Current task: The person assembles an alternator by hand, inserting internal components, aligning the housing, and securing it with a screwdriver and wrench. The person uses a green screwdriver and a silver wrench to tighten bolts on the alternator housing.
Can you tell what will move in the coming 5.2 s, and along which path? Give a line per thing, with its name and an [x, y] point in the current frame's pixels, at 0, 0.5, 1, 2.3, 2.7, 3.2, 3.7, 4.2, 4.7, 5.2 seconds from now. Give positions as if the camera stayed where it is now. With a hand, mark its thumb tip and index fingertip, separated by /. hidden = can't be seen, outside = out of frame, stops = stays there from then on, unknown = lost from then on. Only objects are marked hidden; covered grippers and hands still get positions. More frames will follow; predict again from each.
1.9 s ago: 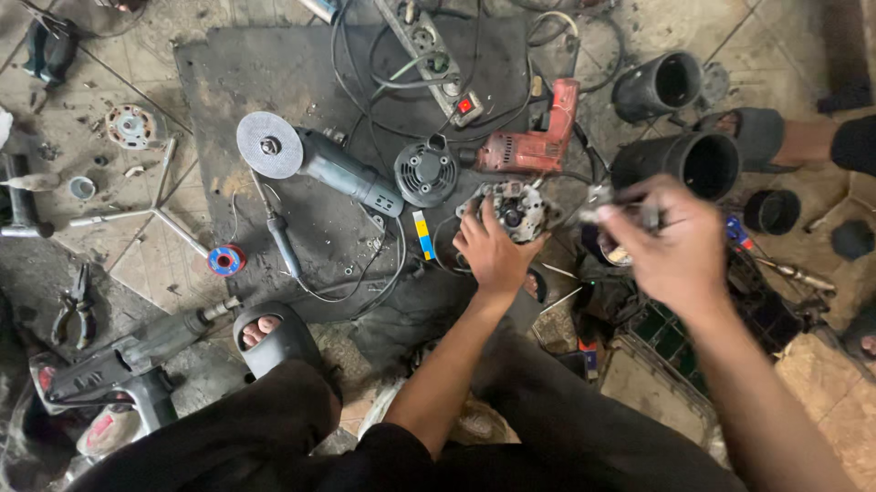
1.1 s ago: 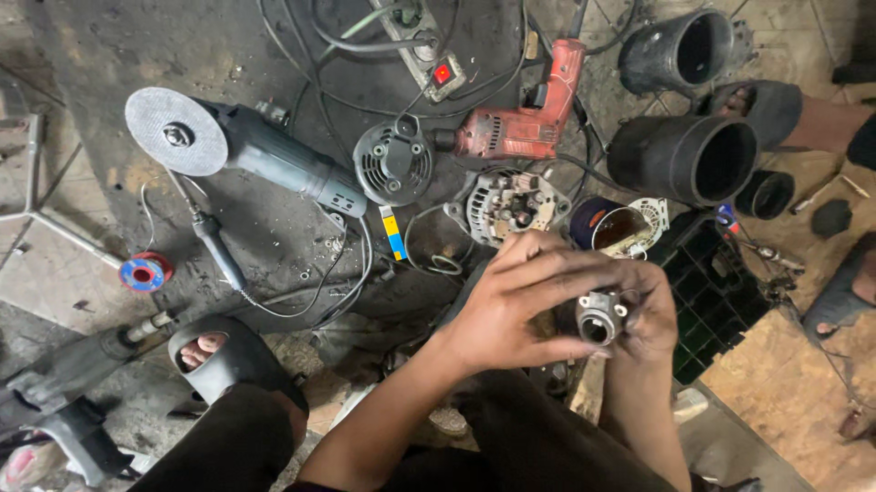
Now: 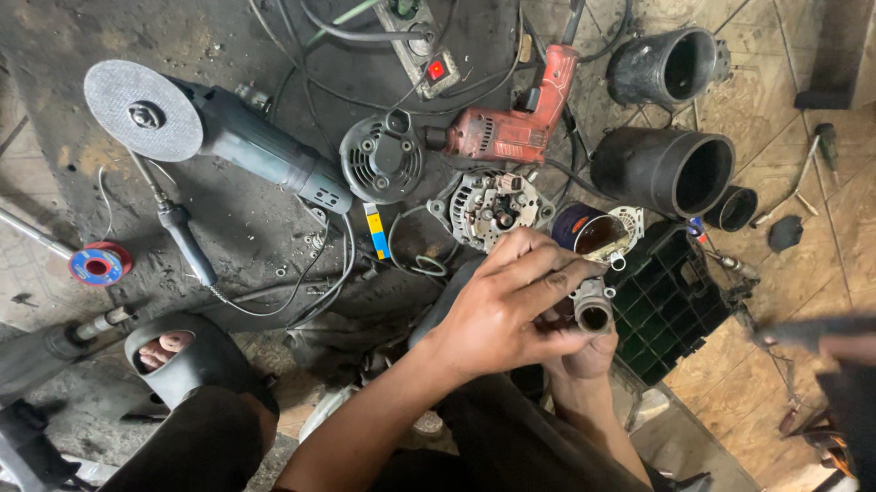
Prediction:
small gray brush holder: [591, 305] [577, 292] [547, 267] [514, 231] [512, 231] [510, 229] [507, 224] stops
left hand: [584, 336]/[591, 265] [568, 317]/[576, 255] [547, 295]/[546, 235] [483, 258]/[470, 186] [481, 259]/[467, 187] [488, 243]/[512, 200] [498, 245]/[510, 205] [496, 243]/[512, 201] stops
right hand: [598, 303]/[566, 262] [620, 301]/[560, 281] [581, 275]/[544, 257] [494, 221]/[516, 216] [492, 224]/[516, 219] [498, 233]/[513, 224] [515, 229]/[516, 228] [515, 233]/[516, 217] [515, 225]/[519, 212] [513, 214]/[517, 205]

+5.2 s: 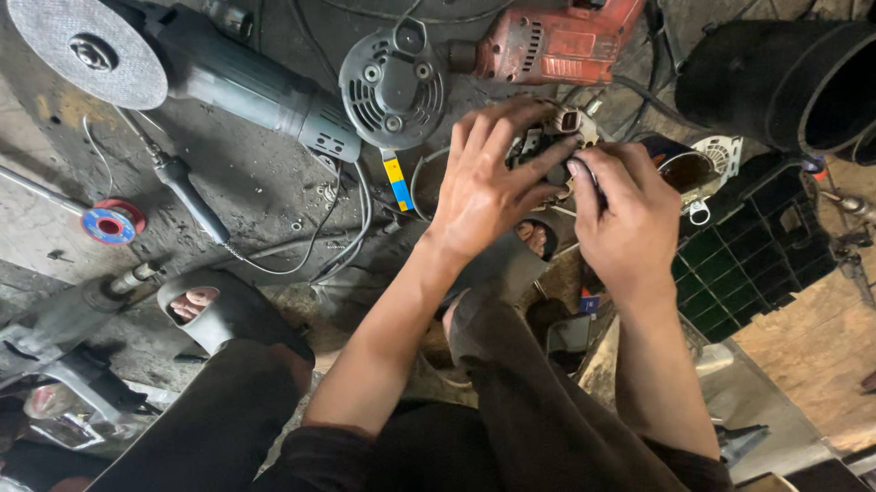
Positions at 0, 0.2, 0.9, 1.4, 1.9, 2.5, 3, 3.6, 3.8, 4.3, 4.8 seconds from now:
small gray brush holder: [561, 171] [557, 170] [656, 403] hidden hidden hidden hidden hidden hidden hidden hidden
thin metal wire pin: [589, 175] [584, 175] [714, 336] hidden hidden hidden hidden hidden hidden hidden hidden
left hand: [551, 194]/[573, 139] [552, 191]/[572, 139] outside/[787, 471] unknown
right hand: [574, 164]/[582, 153] [572, 164]/[580, 153] [712, 345]/[718, 310] unknown

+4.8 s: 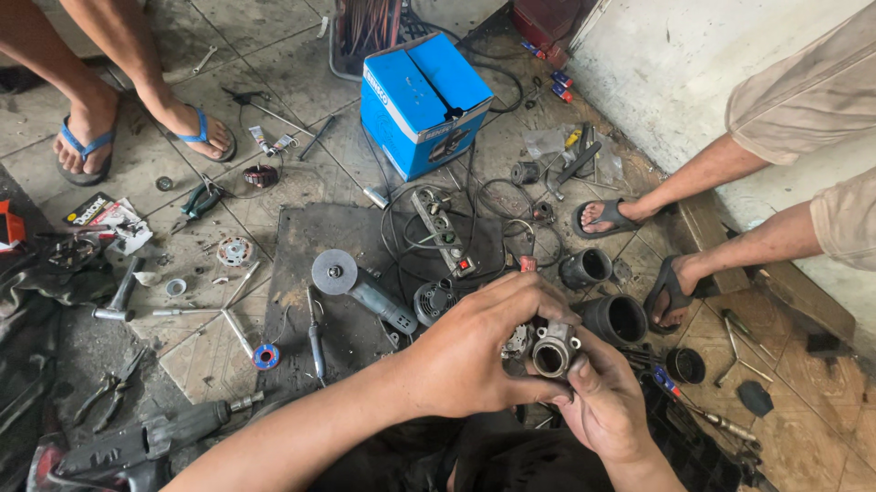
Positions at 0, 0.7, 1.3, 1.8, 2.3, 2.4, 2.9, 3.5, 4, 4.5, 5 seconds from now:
silver alternator: hidden [507, 348] [506, 396] [510, 400] [513, 395] [514, 395] [521, 395] [526, 395] [525, 394] stops
small gray brush holder: [553, 350] [559, 381] [550, 405] [540, 407] [528, 405] [526, 402] [527, 396] [527, 399] [523, 399] stops
left hand: [558, 398]/[560, 325] [483, 363]/[489, 313] [526, 418]/[523, 366] [530, 419]/[532, 384] [521, 414]/[525, 382] [521, 416]/[524, 382] [530, 417]/[528, 383] [529, 418]/[529, 383] [526, 415]/[525, 385] stops
right hand: [587, 361]/[547, 331] [551, 384]/[575, 385] [549, 411]/[554, 408] [536, 419]/[551, 410] [526, 416]/[542, 415] [527, 406]/[537, 406] [530, 396]/[536, 393] [533, 401]/[535, 396] [527, 399]/[533, 400] [527, 402]/[530, 399] [533, 393]/[531, 386]

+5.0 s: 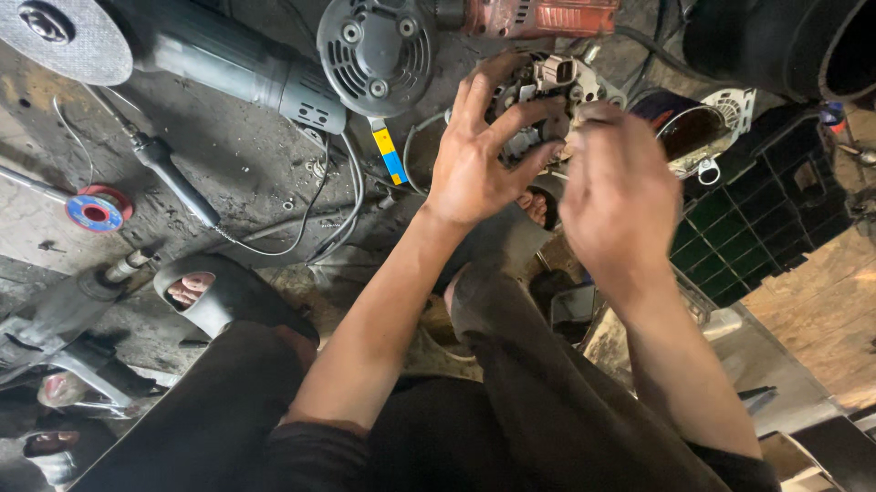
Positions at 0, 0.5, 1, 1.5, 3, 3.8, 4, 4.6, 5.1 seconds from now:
silver alternator: [547, 105] [550, 97] [558, 109] [550, 115] [172, 423] [186, 253] [190, 242] [202, 229] [201, 235]
small gray brush holder: [550, 126] [548, 122] [561, 114] [551, 119] hidden [192, 253] [193, 241] [199, 225] [215, 235]
thin metal wire pin: [612, 116] [630, 104] [670, 60] [643, 53] hidden hidden hidden hidden hidden
left hand: [553, 147]/[557, 100] [551, 149]/[557, 92] [564, 132]/[544, 47] [560, 143]/[544, 62] [214, 455]/[59, 415] [216, 294]/[86, 226] [205, 269]/[103, 218] [207, 252]/[122, 213] [156, 282]/[69, 259]
right hand: [584, 135]/[583, 117] [656, 117]/[671, 101] [608, 96]/[653, 60] [559, 112]/[601, 72] [436, 311]/[426, 301] [539, 100]/[561, 106] [520, 101]/[544, 100] [506, 101]/[532, 92] [366, 231]/[358, 212]

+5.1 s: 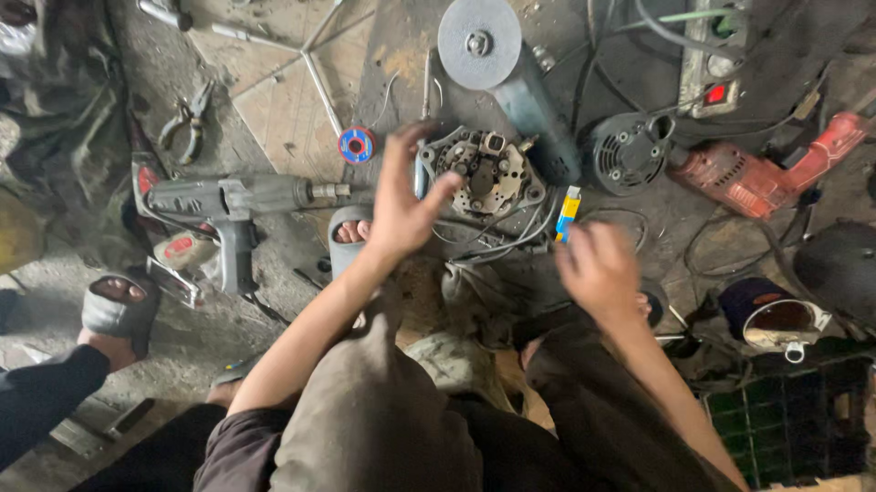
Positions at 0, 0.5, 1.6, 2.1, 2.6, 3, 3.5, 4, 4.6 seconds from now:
silver alternator: [482, 174] [482, 174] [482, 174] [478, 178] [472, 180] [474, 177] [470, 164] [458, 155] [458, 155]
small gray brush holder: [482, 179] [482, 179] [482, 179] [476, 185] [475, 186] [475, 183] [470, 169] [465, 157] hidden
left hand: [457, 179]/[427, 130] [382, 243]/[379, 222] [454, 187]/[419, 132] [474, 208]/[461, 150] [475, 201]/[468, 168] [477, 202]/[470, 167] [460, 195]/[442, 155] [141, 166]/[114, 151] [170, 160]/[144, 144]
right hand: [561, 245]/[572, 229] [506, 220]/[508, 211] [495, 225]/[500, 210] [496, 192]/[494, 179] [499, 192]/[501, 180] [496, 192]/[498, 177] [498, 195]/[484, 165] [484, 169]/[481, 166] [472, 171]/[473, 163]

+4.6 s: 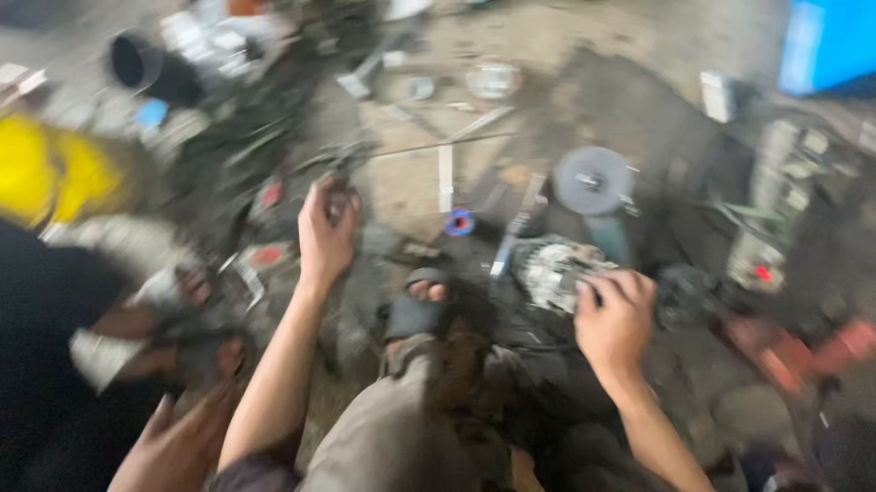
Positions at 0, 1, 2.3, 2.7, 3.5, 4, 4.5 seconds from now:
silver alternator: [561, 275] [556, 281] [553, 287] [555, 289] [555, 289] [562, 287] [585, 298]
left hand: [353, 201]/[339, 184] [556, 304]/[570, 267] [549, 307]/[570, 277] [549, 309]/[570, 278] [543, 310]/[562, 281] [548, 306]/[566, 277] [570, 313]/[591, 285]
right hand: [582, 286]/[586, 281] [593, 302]/[593, 290] [589, 313]/[576, 296] [583, 325]/[577, 299] [564, 324]/[574, 293] [622, 360]/[640, 328] [683, 480]/[699, 479]

